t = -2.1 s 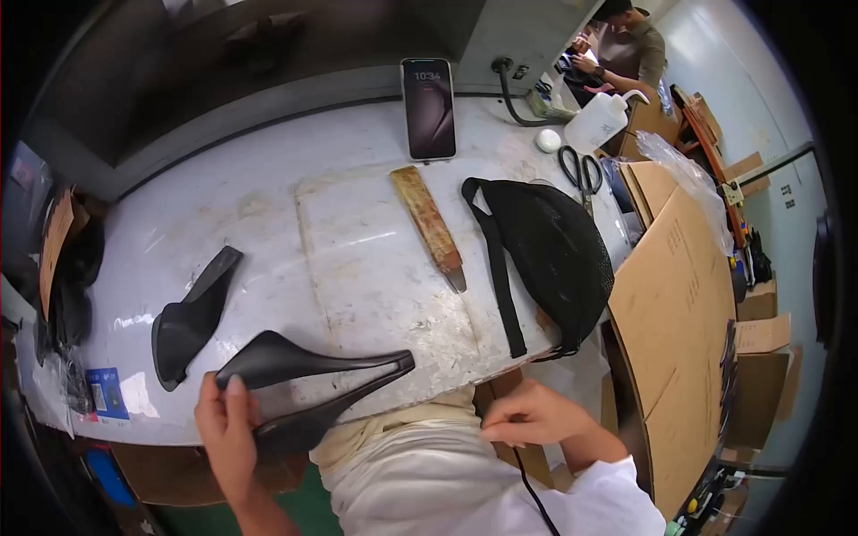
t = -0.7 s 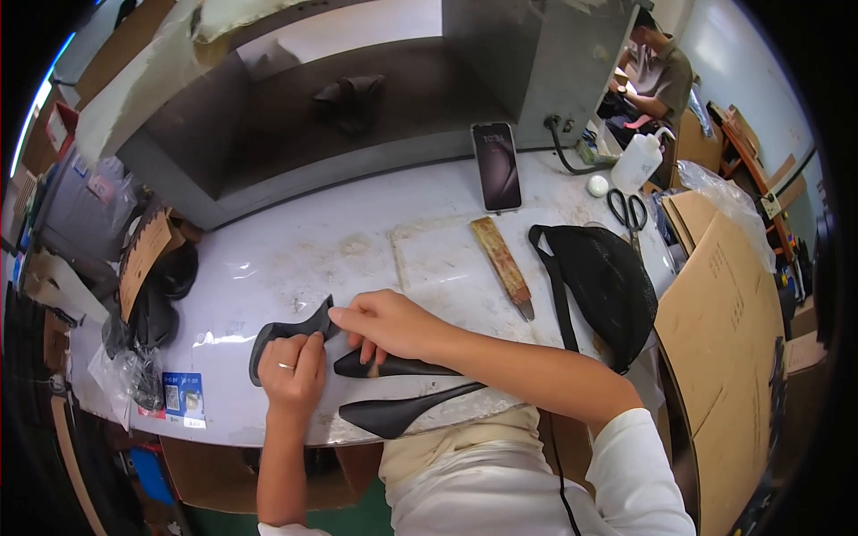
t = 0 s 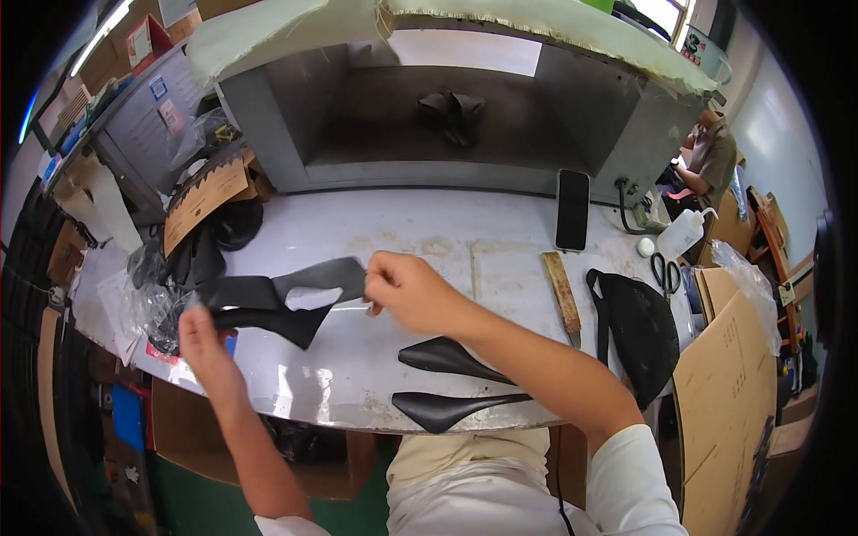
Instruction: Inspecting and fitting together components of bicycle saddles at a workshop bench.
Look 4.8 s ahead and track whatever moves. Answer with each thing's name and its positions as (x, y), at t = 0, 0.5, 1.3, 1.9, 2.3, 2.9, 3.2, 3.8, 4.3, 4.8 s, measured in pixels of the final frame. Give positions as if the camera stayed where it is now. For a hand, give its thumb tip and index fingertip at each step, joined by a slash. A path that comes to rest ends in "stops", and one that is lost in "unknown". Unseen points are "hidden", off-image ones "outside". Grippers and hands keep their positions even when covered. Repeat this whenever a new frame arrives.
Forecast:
black split saddle shell: (453, 382) (453, 382) (453, 382) (473, 393) (467, 390) (457, 386) (513, 408) (483, 377) (451, 415) (497, 441)
black slotted saddle cover: (261, 319) (204, 444) (533, 453) (463, 384) (455, 391) (462, 378) (478, 442) (447, 412) (442, 454) (449, 482)
folded black saddle cover: (288, 287) (357, 324) stops
left hand: (199, 315)/(209, 313) (174, 439)/(182, 440) (466, 460)/(468, 408) (420, 417)/(396, 359) (413, 417)/(381, 360) (424, 417)/(366, 384) (451, 411)/(451, 395) (535, 486)/(530, 474) (380, 446)/(361, 434) (418, 458)/(416, 451)
right hand: (366, 283)/(369, 292) (416, 258)/(423, 263) (616, 485)/(611, 467) (540, 395)/(556, 405) (533, 398)/(548, 407) (533, 393)/(537, 392) (579, 355)/(528, 367) (550, 404)/(560, 361) (548, 373)/(554, 358) (559, 416)/(565, 377)

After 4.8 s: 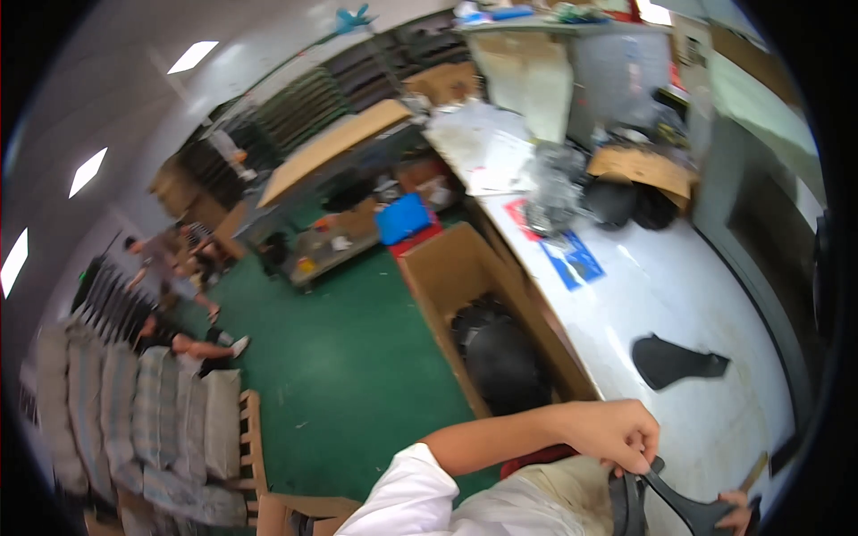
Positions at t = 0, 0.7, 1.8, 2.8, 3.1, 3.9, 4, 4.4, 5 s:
black split saddle shell: (677, 505) hidden outside (713, 525) (707, 525) outside (695, 497) (674, 451) outside
black slotted saddle cover: (625, 502) outside outside outside outside outside outside (679, 495) (671, 519)
left hand: (642, 467)/(639, 463) (655, 520)/(656, 522) (637, 524)/(643, 521) (630, 525)/(646, 523) (625, 522)/(637, 524) (638, 533)/(660, 528) (632, 519)/(654, 510) (607, 507)/(633, 481) (662, 475)/(673, 420)
right hand: (706, 527)/(727, 510) outside outside outside/(644, 532) outside/(648, 533) outside (657, 533)/(652, 531) (653, 477)/(656, 467) outside

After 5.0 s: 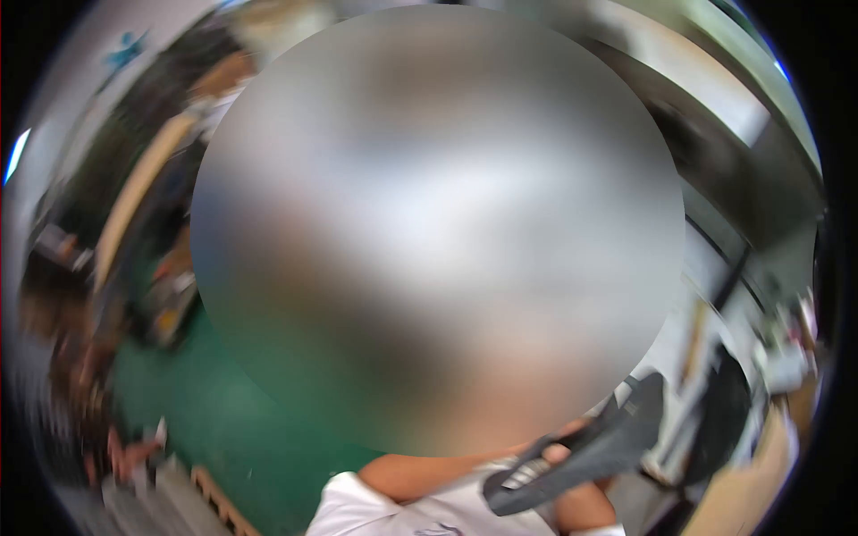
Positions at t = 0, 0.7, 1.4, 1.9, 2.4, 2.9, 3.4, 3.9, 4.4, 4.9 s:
black split saddle shell: (590, 456) (603, 400) (622, 409) (630, 404) (616, 418) (612, 429) (600, 444) (593, 460) (617, 418) (619, 433)
black slotted saddle cover: (622, 421) (629, 449) (644, 428) (654, 423) (624, 462) (604, 472) (589, 484) (585, 488) (619, 383) (650, 414)
left hand: (578, 392)/(562, 323) (615, 387)/(609, 343) (626, 400)/(618, 352) (627, 404)/(617, 350) (597, 417)/(606, 360) (590, 433)/(604, 383) (585, 465)/(633, 420) (580, 468)/(612, 442) (586, 431)/(599, 333) (583, 460)/(608, 389)
right hand: (609, 432)/(616, 429) (641, 456)/(641, 464) (609, 398)/(606, 412) (632, 423)/(621, 422) (616, 446)/(621, 433) (621, 444)/(627, 441) (594, 464)/(610, 452) (602, 485)/(610, 461) (639, 445)/(641, 426) (603, 464)/(605, 456)

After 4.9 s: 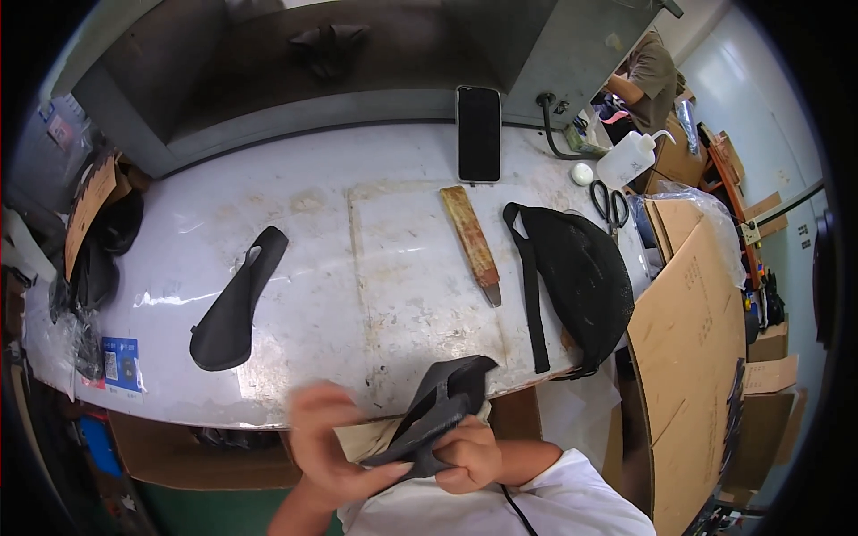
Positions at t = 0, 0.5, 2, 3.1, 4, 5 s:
black split saddle shell: (422, 429) (376, 420) (412, 474) (431, 438) (433, 438) (439, 440)
black slotted saddle cover: (449, 382) (426, 414) (452, 464) (469, 458) (439, 438) (451, 469)
left hand: (411, 472)/(356, 415) (346, 468)/(337, 444) (420, 477)/(433, 430) (400, 469)/(406, 423) (400, 476)/(396, 423) (399, 476)/(396, 440)
right hand: (427, 472)/(430, 456) (466, 357)/(432, 373) (432, 443)/(439, 437) (427, 470)/(418, 439) (428, 470)/(410, 432) (413, 452)/(394, 457)

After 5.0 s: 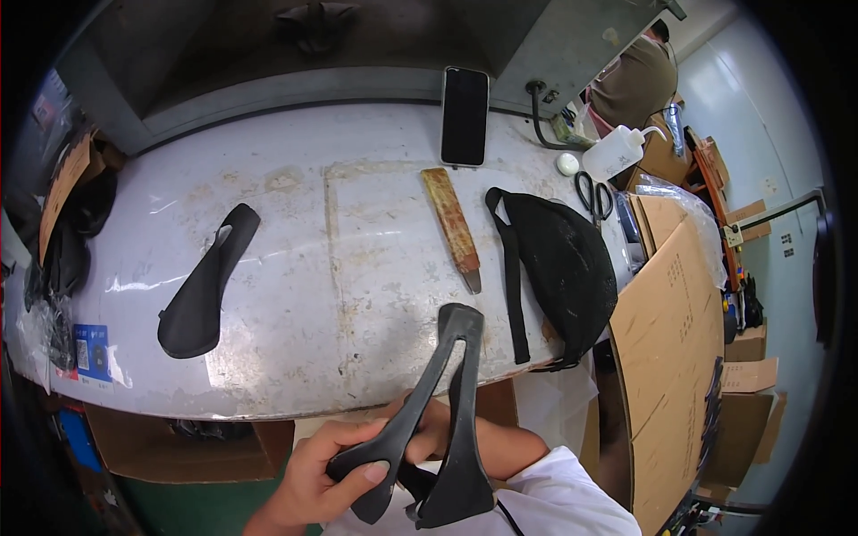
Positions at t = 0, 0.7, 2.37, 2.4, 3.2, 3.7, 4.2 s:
black split saddle shell: (416, 431) (397, 400) (293, 342) (294, 340) (334, 367) (265, 453) (261, 482)
black slotted saddle cover: (429, 462) (397, 406) (289, 335) (290, 331) (362, 349) (286, 396) (289, 432)
left hand: (376, 470)/(371, 432) (363, 441)/(334, 380) (297, 398)/(242, 349) (298, 396)/(243, 347) (339, 440)/(263, 411) (319, 424)/(284, 360) (351, 452)/(299, 366)
right hand: (389, 445)/(369, 449) (386, 477)/(347, 413) (414, 486)/(387, 436) (403, 495)/(368, 433) (408, 458)/(433, 445) (342, 426)/(344, 398) (333, 410)/(345, 421)

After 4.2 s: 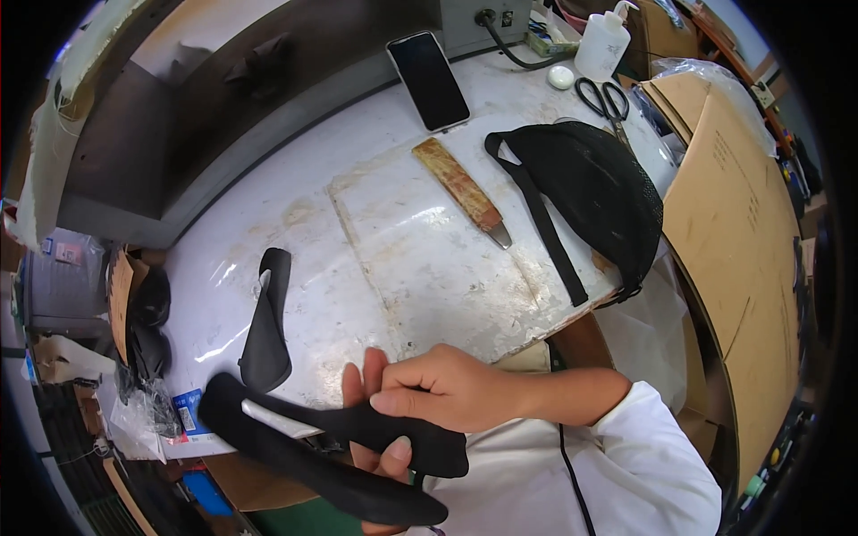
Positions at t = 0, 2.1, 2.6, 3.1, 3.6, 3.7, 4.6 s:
black split saddle shell: (328, 476) (326, 460) (326, 467) (340, 472) (333, 473) (334, 473) (366, 470)
black slotted saddle cover: (349, 429) (380, 448) (374, 449) (383, 441) (366, 443) (367, 443) (392, 421)
left hand: (401, 437)/(352, 369) (322, 447)/(335, 357) (291, 415)/(366, 400) (296, 407)/(360, 383) (284, 413)/(344, 387) (284, 414)/(343, 386) (323, 398)/(360, 367)
right hand: (382, 402)/(401, 408) (400, 405)/(425, 400) (376, 404)/(403, 398) (386, 393)/(402, 388) (390, 412)/(404, 403) (387, 415)/(401, 405) (393, 374)/(395, 383)

